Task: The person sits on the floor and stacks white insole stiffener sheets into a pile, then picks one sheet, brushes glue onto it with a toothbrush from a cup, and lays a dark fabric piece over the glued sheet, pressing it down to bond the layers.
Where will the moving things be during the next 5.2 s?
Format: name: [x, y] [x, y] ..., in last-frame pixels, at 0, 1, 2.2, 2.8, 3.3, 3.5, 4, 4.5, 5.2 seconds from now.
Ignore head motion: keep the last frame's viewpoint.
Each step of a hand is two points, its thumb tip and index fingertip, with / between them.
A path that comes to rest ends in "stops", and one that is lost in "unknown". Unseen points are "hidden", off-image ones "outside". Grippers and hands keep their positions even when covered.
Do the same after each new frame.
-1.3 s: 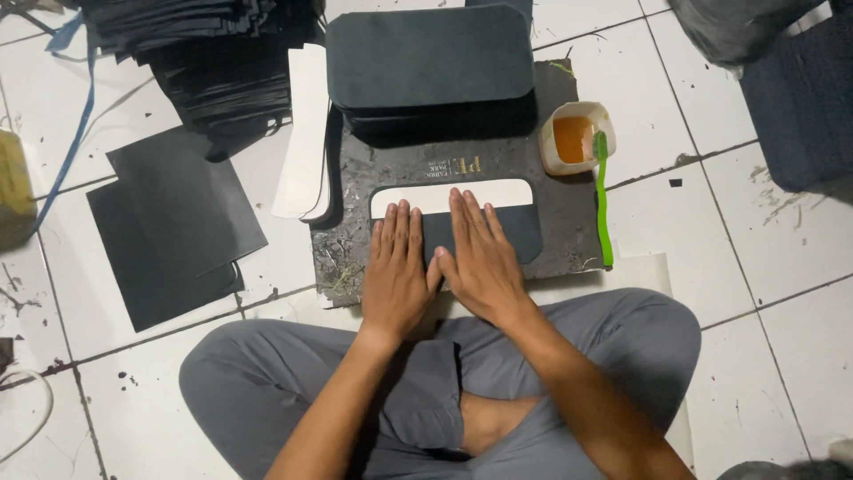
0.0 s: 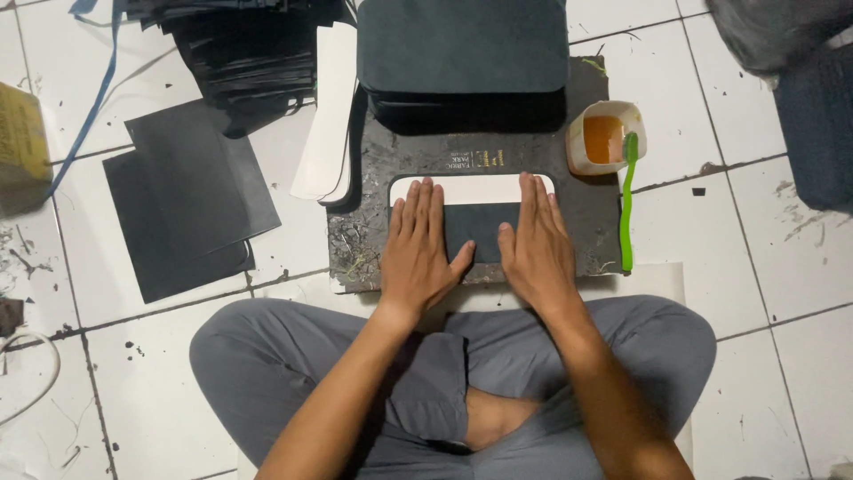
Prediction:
dark fabric piece with white stiffener strip: [473, 219] [469, 226] [128, 371] [142, 361] stops
left hand: [473, 246]/[437, 187] [389, 232]/[362, 206] [141, 429]/[103, 453] [276, 358]/[253, 330] [181, 328]/[179, 309] [187, 248]/[183, 225] [430, 191]/[436, 172] [425, 187]/[433, 175] [348, 163]/[329, 145]
right hand: [505, 227]/[526, 178] [536, 239]/[573, 196] [156, 281]/[133, 260] [181, 275]/[150, 249] [384, 248]/[366, 224] [437, 219]/[429, 211] [487, 104]/[489, 82] [494, 77]/[490, 67] [489, 87]/[487, 70]

